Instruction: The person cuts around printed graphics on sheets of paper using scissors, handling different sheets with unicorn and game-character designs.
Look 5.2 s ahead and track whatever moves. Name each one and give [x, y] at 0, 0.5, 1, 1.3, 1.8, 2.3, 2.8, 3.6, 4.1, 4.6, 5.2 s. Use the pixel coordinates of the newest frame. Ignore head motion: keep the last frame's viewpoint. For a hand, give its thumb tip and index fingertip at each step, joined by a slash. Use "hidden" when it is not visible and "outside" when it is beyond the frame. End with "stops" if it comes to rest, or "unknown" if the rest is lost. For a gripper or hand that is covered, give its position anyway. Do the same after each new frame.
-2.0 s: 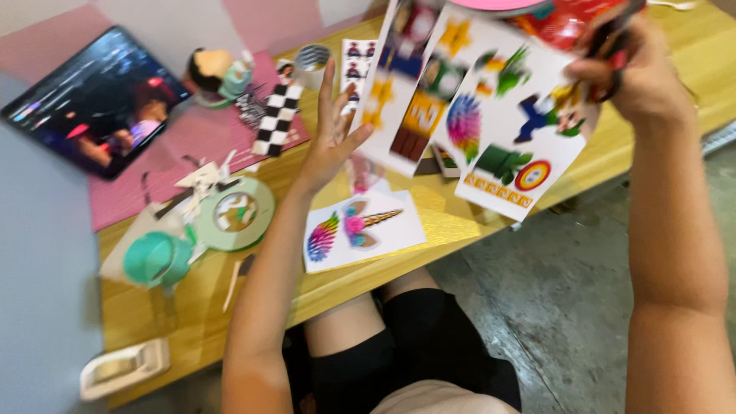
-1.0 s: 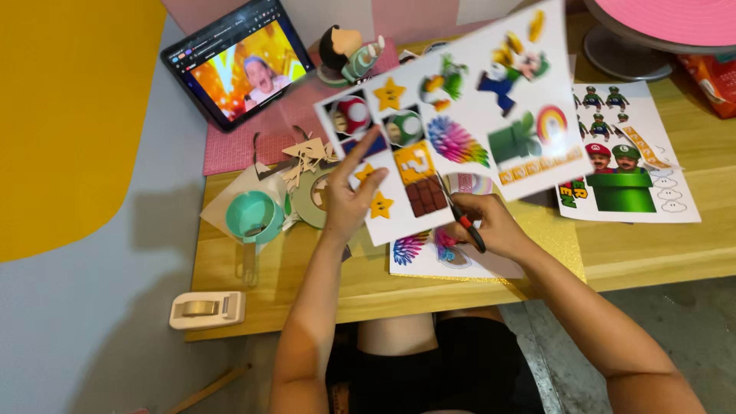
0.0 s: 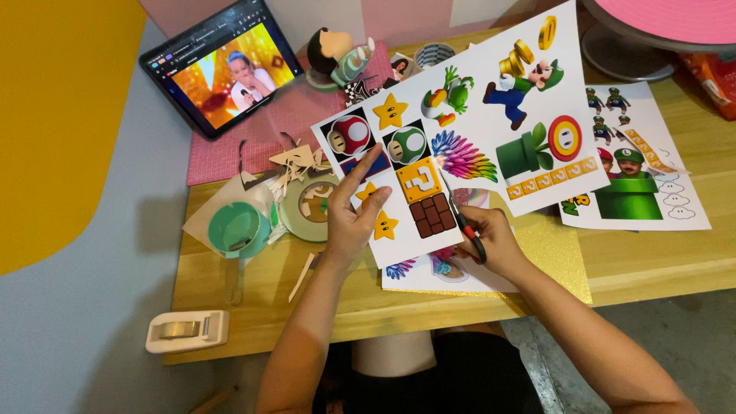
red and black scissors: [463, 223] [470, 222] [480, 233] [481, 225] hidden hidden hidden [475, 194] [484, 190] [482, 207] [507, 183]
sheet with Luigi, mushrooms and stars: [454, 138] [466, 152] [476, 155] [479, 156] [490, 165] [471, 182] [497, 188] [486, 168] [480, 165] [496, 205] [515, 202]
left hand: [392, 191]/[377, 148] [406, 198]/[394, 155] [413, 205]/[404, 160] [415, 207]/[407, 164] [430, 215]/[417, 167] [343, 182]/[342, 113] [454, 196]/[431, 126] [400, 169]/[337, 129] [422, 188]/[414, 171] [424, 196]/[412, 172] [456, 199]/[451, 188]
right hand: [453, 242]/[444, 229] [452, 233]/[453, 227] [454, 232]/[451, 220] [454, 231]/[452, 225] [452, 227]/[448, 217] [498, 245]/[508, 245] [495, 233]/[499, 236] [484, 233]/[482, 235] [485, 235]/[479, 233] [533, 223]/[518, 220] [539, 228]/[521, 222]

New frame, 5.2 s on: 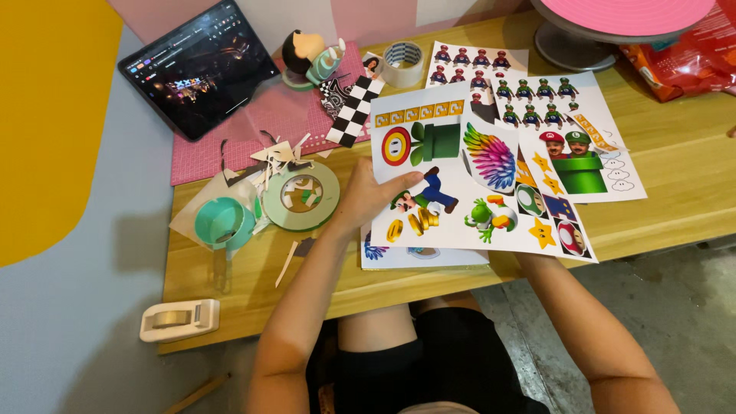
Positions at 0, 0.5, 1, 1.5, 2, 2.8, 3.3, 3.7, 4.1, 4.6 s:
red and black scissors: [468, 164] hidden hidden hidden [510, 219] [714, 184] outside outside [702, 203] [697, 209]
sheet with Luigi, mushrooms and stars: [471, 178] [492, 175] [504, 192] [495, 191] [404, 160] [569, 158] [642, 145] [668, 126] [629, 141] [638, 152]
sheet with green pipe and colorful lettering: [567, 138] [567, 138] [567, 138] [567, 138] [567, 138] [567, 138] [567, 138] [596, 151] [577, 172] [600, 168]
left hand: [419, 178]/[415, 170] [441, 179]/[435, 170] [455, 195]/[452, 185] [432, 213]/[430, 203] [376, 164]/[372, 146] [522, 155]/[506, 139] [572, 106]/[561, 86] [510, 153]/[493, 130] [530, 183]/[529, 167] [588, 190]/[586, 148]
right hand: [497, 203]/[484, 200] [509, 205]/[491, 200] [497, 206]/[477, 198] [461, 201]/[443, 191] [524, 204]/[497, 197] outside/[666, 166] [714, 204]/[714, 184] [731, 197]/[732, 193] [671, 197]/[678, 189] [677, 193]/[686, 193]

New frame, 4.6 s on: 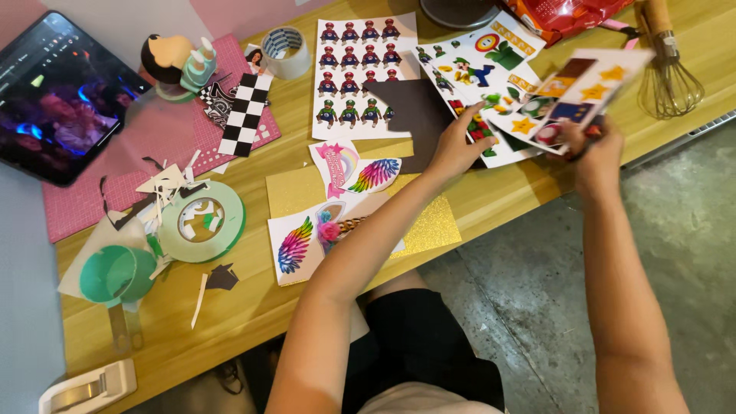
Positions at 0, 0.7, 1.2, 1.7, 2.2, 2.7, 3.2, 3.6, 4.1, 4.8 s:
red and black scissors: [590, 133] [531, 150] [396, 163] [434, 135] [465, 135] [434, 151] [449, 146] [414, 207] [377, 222] [374, 228]
sheet with Luigi, mushrooms and stars: [523, 92] [499, 99] stops
unicorn horn printout: [336, 233] [336, 233] [336, 233] [336, 233] [356, 223] [353, 243] [327, 237] [285, 153] [315, 154] [330, 166]
sheet with green pipe and colorful lettering: [483, 121] [472, 138] stops
rainbow wing cutout: [375, 175] [375, 175] [367, 178] [352, 184] stops
left hand: [493, 138]/[482, 96] [366, 174]/[356, 156] [362, 195]/[367, 181] [292, 190]/[292, 176] [330, 234]/[319, 200] [323, 252]/[303, 217] [290, 242]/[302, 209] [261, 186]/[249, 158] [299, 202]/[277, 161] [304, 208]/[295, 170]
right hand: [570, 122]/[579, 120] [521, 137]/[537, 125] [397, 173]/[395, 144] [430, 147]/[434, 119] [472, 139]/[477, 119] [422, 169]/[430, 141] [445, 148]/[448, 125] [388, 221]/[386, 191] [364, 244]/[380, 241] [365, 243]/[368, 246]

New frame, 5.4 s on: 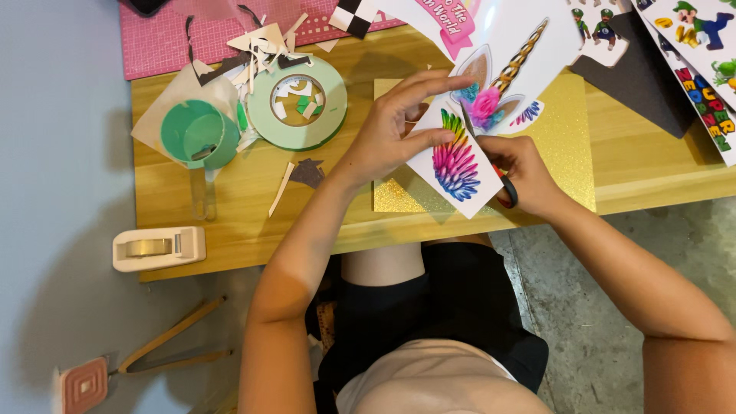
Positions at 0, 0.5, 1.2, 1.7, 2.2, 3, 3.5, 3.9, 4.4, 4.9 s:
red and black scissors: [495, 170] [486, 169] [618, 134] [536, 170] [532, 176] [557, 142] [527, 98] [508, 25] [384, 144] [376, 139]
unicorn horn printout: [495, 94] [500, 118] [452, 108] [456, 152] [457, 167] [400, 68] [405, 29] [326, 26] [295, 13] [310, 21]
rainbow wing cutout: [527, 114] [527, 114] [527, 114] [527, 114] [527, 114] [527, 114] [506, 109] [463, 53] [449, 49] [449, 49]
rainbow wing cutout with straight edges: hidden [438, 188] [405, 171] [405, 171] [405, 171] [405, 171] [405, 171] [405, 171] [380, 166] [379, 177]
pink banner and rainbow cutout: hidden hidden hidden hidden [567, 95] outside [474, 26] stops
left hand: [453, 144]/[469, 83] [445, 161]/[476, 105] [455, 68]/[472, 24] [476, 123]/[516, 90] [485, 148]/[522, 120] [393, 44]/outside [388, 18]/outside [267, 10]/[275, 9] [238, 23]/[245, 22] [254, 27]/[262, 31]
right hand: [467, 176]/[462, 162] [471, 187]/[483, 190] [578, 139]/[572, 124] [521, 187]/[527, 180] [520, 192]/[524, 189] [532, 146]/[539, 116] [523, 119]/[530, 81] [477, 43]/[496, 12] [398, 167]/[382, 124] [396, 166]/[373, 121]

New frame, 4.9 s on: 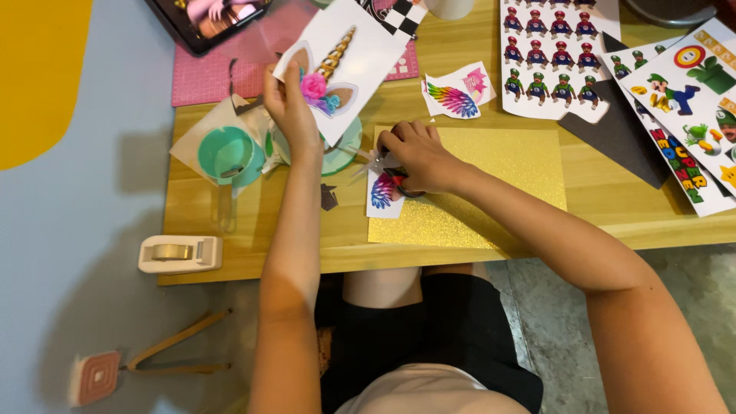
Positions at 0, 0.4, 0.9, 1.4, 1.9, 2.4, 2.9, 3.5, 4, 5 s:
red and black scissors: [385, 168] [387, 176] [386, 169] [386, 164] [502, 64] [502, 69] [430, 131] [438, 121] [445, 123] [440, 125]
unicorn horn printout: [338, 67] [344, 73] [349, 71] [348, 75] [361, 72] [421, 75] [382, 31] [408, 39] [420, 47] [423, 50]
rainbow wing cutout with straight edges: [385, 189] [374, 191] [383, 193] [394, 194] [453, 89] hidden hidden hidden hidden hidden
left hand: [291, 68]/[297, 72] [300, 67]/[303, 65] [303, 66]/[308, 68] [304, 69]/[308, 68] [312, 75]/[315, 69] [380, 85]/[378, 75] [375, 81]/[378, 79] [393, 92]/[398, 95] [405, 99]/[410, 103] [389, 88]/[389, 101]
right hand: [402, 194]/[383, 152] [400, 196]/[384, 159] [401, 199]/[381, 147] [403, 193]/[376, 150] [476, 78]/[488, 59] [461, 82]/[478, 69] [413, 151]/[411, 129] [418, 137]/[429, 137] [426, 132]/[429, 133] [420, 140]/[431, 143]

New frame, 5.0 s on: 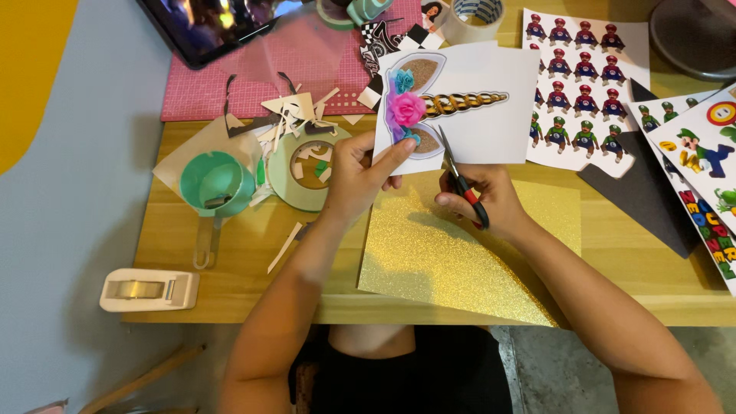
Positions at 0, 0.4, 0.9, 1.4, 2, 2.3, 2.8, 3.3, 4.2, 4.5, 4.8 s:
red and black scissors: [460, 184] [455, 187] [451, 187] [438, 192] [452, 191] [451, 191] [451, 193] [450, 195] [483, 209] [491, 217] [481, 223]
unicorn horn printout: [451, 107] [444, 114] [439, 117] [431, 131] [441, 129] [442, 129] [440, 137] [436, 139] [446, 134] [449, 140] [446, 134]
left hand: [409, 145]/[406, 156] [404, 146]/[400, 156] [398, 149]/[398, 156] [398, 151]/[394, 148] [410, 155]/[415, 154] [409, 154]/[414, 153] [405, 157]/[408, 156] [405, 159]/[407, 158] [414, 156]/[414, 133] [427, 171]/[425, 160] [432, 169]/[434, 158]
right hand: [437, 199]/[448, 201] [433, 203]/[447, 207] [429, 206]/[441, 210] [422, 210]/[416, 204] [428, 206]/[438, 204] [428, 206]/[439, 205] [428, 208]/[443, 211] [427, 209]/[445, 214] [447, 214]/[440, 177] [449, 211]/[437, 201] [443, 204]/[439, 195]

